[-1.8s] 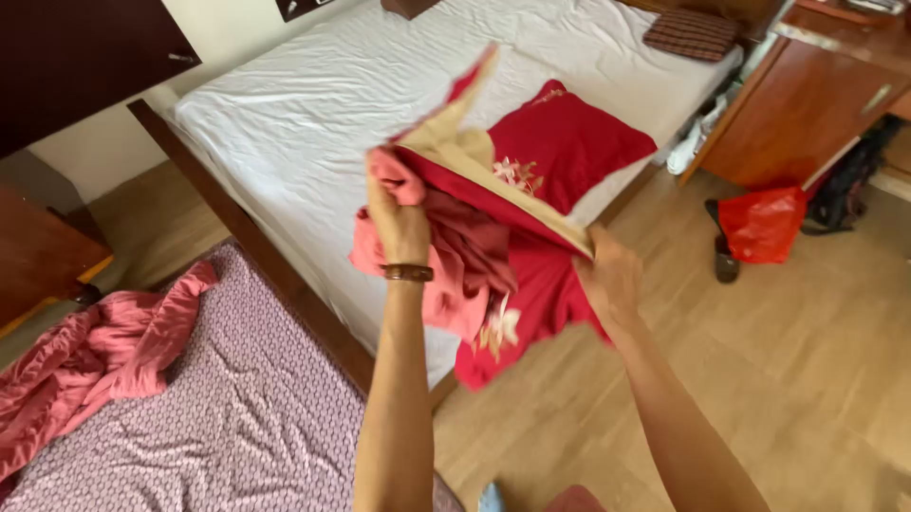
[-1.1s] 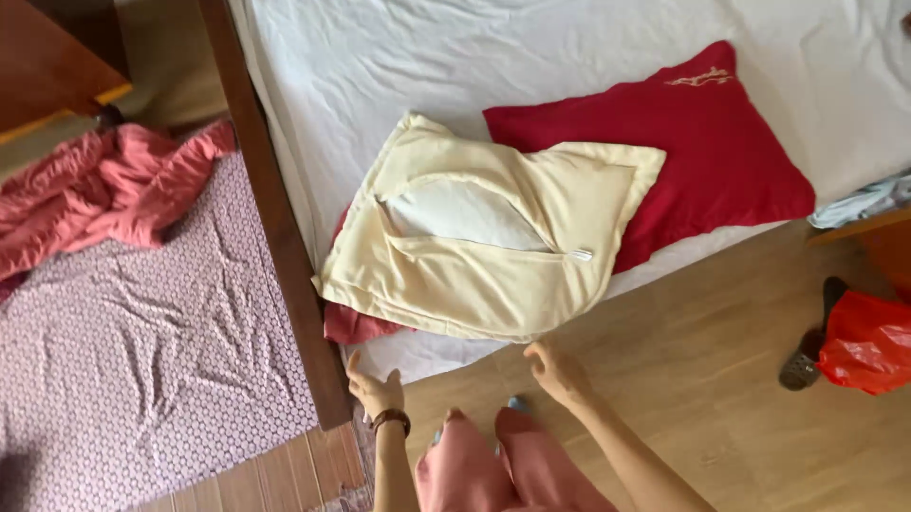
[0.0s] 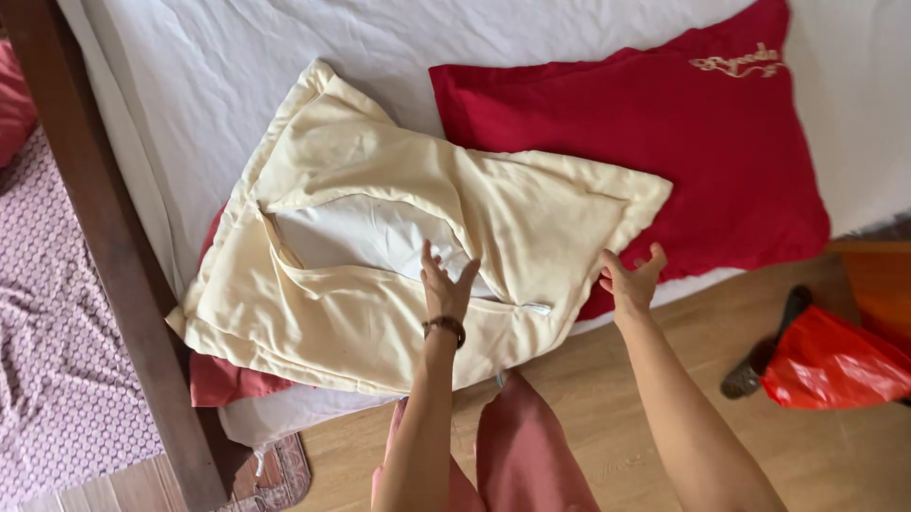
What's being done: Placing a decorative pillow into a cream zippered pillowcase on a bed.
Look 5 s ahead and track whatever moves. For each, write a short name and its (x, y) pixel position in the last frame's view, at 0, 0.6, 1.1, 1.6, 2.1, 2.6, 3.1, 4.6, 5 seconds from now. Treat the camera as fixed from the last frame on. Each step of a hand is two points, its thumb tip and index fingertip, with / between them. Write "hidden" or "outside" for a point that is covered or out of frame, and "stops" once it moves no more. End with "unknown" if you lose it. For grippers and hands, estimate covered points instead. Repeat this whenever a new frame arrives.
cream and red zippered pillowcase: (399, 242) (415, 251) (376, 235) stops
red embroidered pillowcase with cream back: (669, 149) (669, 149) (669, 149) (661, 175) (618, 211) outside (609, 110) (612, 108) (621, 97)
left hand: (477, 263)/(423, 241) (319, 213)/(308, 202) (469, 248)/(438, 219) (532, 203)/(467, 216) (487, 243)/(475, 224) (532, 28)/(504, 24) (623, 238)/(594, 228) (541, 170)/(551, 161) (759, 85)/(771, 76)
right hand: (604, 252)/(652, 244) (551, 223)/(547, 230) (618, 226)/(634, 191) (738, 174)/(768, 142) (714, 143)/(706, 141) outside (694, 221)/(692, 211) (757, 96)/(760, 84) (784, 96)/(792, 97)

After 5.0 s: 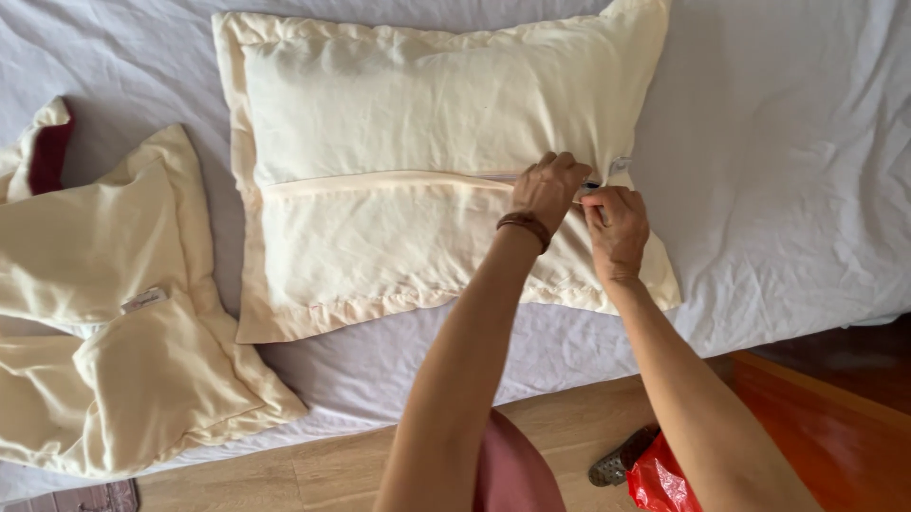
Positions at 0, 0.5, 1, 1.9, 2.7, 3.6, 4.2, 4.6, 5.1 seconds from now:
red embroidered pillowcase with cream back: (441, 171) (441, 182) (443, 188) (486, 191) (462, 209) (492, 220) (501, 209) (497, 210) (522, 195)
left hand: (571, 180)/(585, 171) (567, 183)/(566, 182) (558, 194)/(573, 191) (388, 208)/(373, 202) (418, 259)/(405, 266) (337, 295)/(329, 306) (347, 302)/(339, 308) (391, 328)/(343, 314) (400, 332)/(375, 341)
right hand: (583, 200)/(588, 204) (606, 175)/(634, 167) (600, 205)/(604, 202) (430, 225)/(423, 203) (474, 313)/(476, 300) (430, 322)/(438, 320) (444, 358)/(450, 350) (411, 326)/(416, 320) (440, 340)/(406, 328)

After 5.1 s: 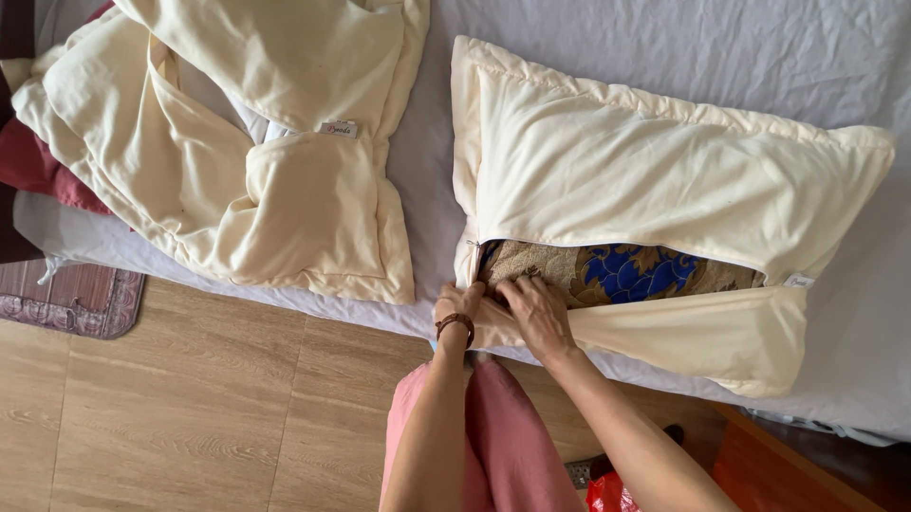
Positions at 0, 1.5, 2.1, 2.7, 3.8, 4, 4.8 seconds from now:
red embroidered pillowcase with cream back: (655, 220) (642, 178) (647, 204) (688, 195) (687, 197) (684, 185) (705, 174)
blue and gold patterned pillow: (626, 273) (611, 239) (628, 275) (600, 272) (614, 308) (630, 309) (538, 255)
left hand: (479, 286)/(443, 283) (480, 283)/(485, 260) (523, 233)/(540, 176) (533, 171)/(515, 136) (528, 172)/(527, 172) (531, 181)/(530, 179) (510, 194)/(462, 143)
right hand: (519, 309)/(499, 284) (643, 201)/(639, 195) (615, 264)/(602, 272) (616, 320)/(602, 278) (664, 326)/(682, 299) (710, 311)/(721, 292) (687, 244)/(685, 231)

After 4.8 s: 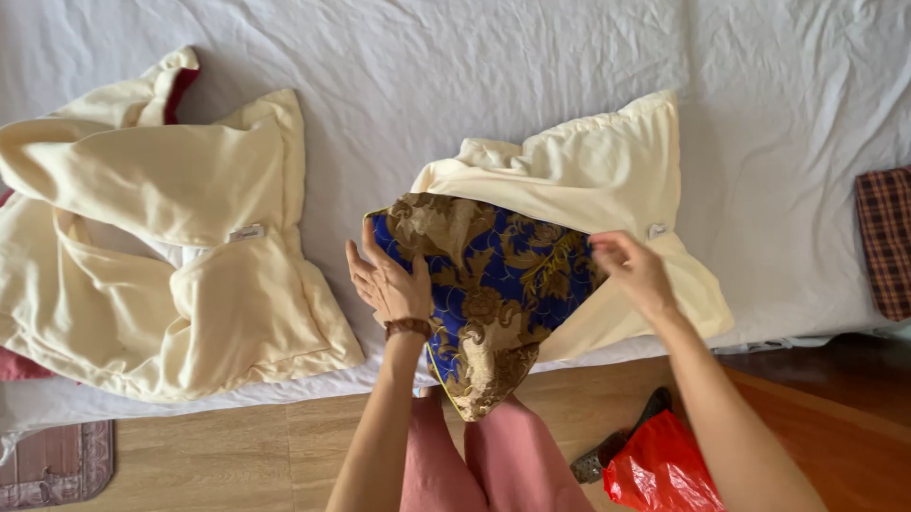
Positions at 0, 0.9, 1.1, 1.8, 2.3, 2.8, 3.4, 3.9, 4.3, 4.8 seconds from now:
red embroidered pillowcase with cream back: (591, 192) (548, 225) (538, 228) (566, 219) (582, 200) (580, 253) (542, 274) (531, 248) (555, 250) (599, 275)
blue and gold patterned pillow: (484, 292) (410, 308) (413, 315) (410, 289) (389, 294) (410, 302) (385, 253) (377, 248) (377, 241) (390, 214)
left hand: (422, 258)/(364, 226) (457, 268)/(459, 255) (441, 290)/(452, 283) (378, 301)/(379, 274) (467, 244)/(465, 208) (474, 296)/(478, 279) (357, 267)/(350, 268) (360, 248)/(351, 244) (323, 246)/(312, 242) (266, 254)/(250, 236)
right hand: (594, 258)/(592, 245) (593, 162)/(618, 156) (628, 158)/(635, 162) (647, 177)/(661, 170) (502, 204)/(500, 176) (529, 161)/(532, 155) (527, 187)/(538, 155) (538, 260)/(552, 252) (599, 259)/(611, 259) (624, 231)/(630, 208)

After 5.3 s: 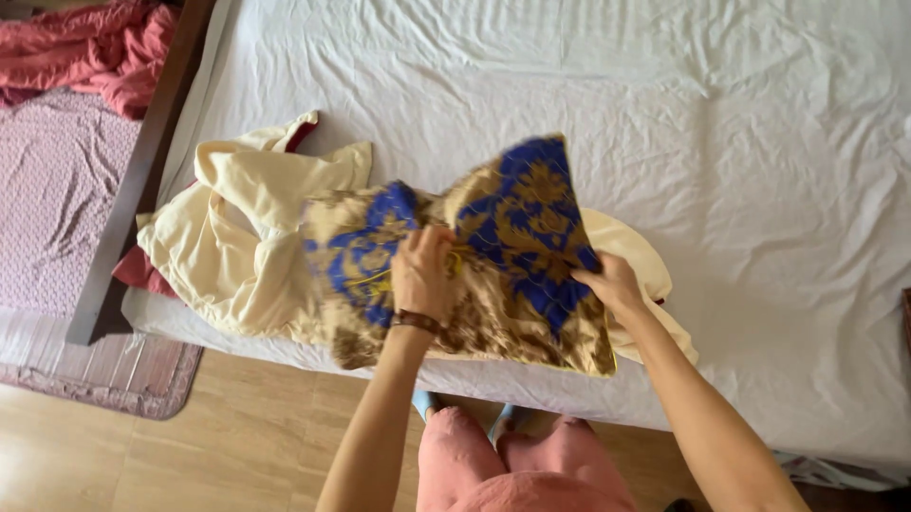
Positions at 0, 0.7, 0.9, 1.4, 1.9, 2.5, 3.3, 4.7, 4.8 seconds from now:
cream and red zippered pillowcase: (249, 235) (249, 235) (249, 235) (249, 235) (254, 232) (263, 222) (203, 202) (157, 204) (131, 201)
blue and gold patterned pillow: (470, 263) (483, 285) stops
left hand: (443, 243)/(446, 236) (380, 340)/(380, 333) (374, 338)/(371, 327) (316, 333)/(313, 320) (316, 281)/(305, 263) (315, 250)/(323, 245) (216, 182)/(208, 164) (40, 222)/outside (36, 238)/outside
right hand: (574, 274)/(579, 261) (581, 285)/(578, 267) (531, 290)/(525, 271) (394, 310)/(387, 297) (380, 325)/(378, 315) (387, 317)/(388, 311) (252, 301)/(268, 270) (313, 65)/(304, 67) (313, 58)/(304, 59)

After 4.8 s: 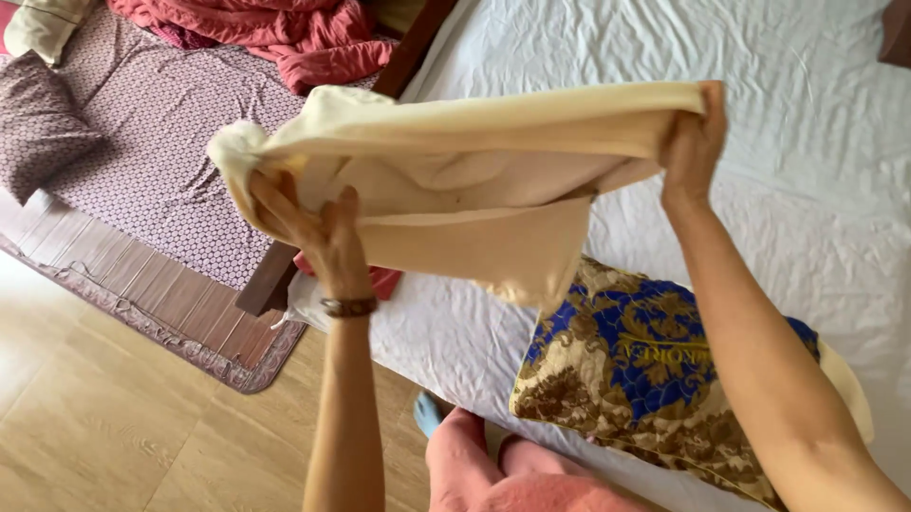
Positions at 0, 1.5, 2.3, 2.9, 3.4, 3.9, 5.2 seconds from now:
cream and red zippered pillowcase: (455, 185) (493, 175) (503, 263) (511, 268) (493, 260) (492, 264) (415, 211)
blue and gold patterned pillow: (655, 363) (655, 363) (655, 363) (769, 430) (748, 414) (755, 337) (520, 281)
left hand: (350, 193)/(248, 177) (392, 203)/(399, 204) (493, 339)/(498, 326) (620, 405)/(619, 345) (501, 344)/(509, 324) (575, 380)/(592, 376) (397, 281)/(400, 278)
right hand: (690, 107)/(683, 106) (653, 227)/(638, 225) (612, 408)/(618, 413) (638, 441)/(652, 372) (645, 393)/(636, 347) (792, 335)/(802, 323) (519, 298)/(488, 287)

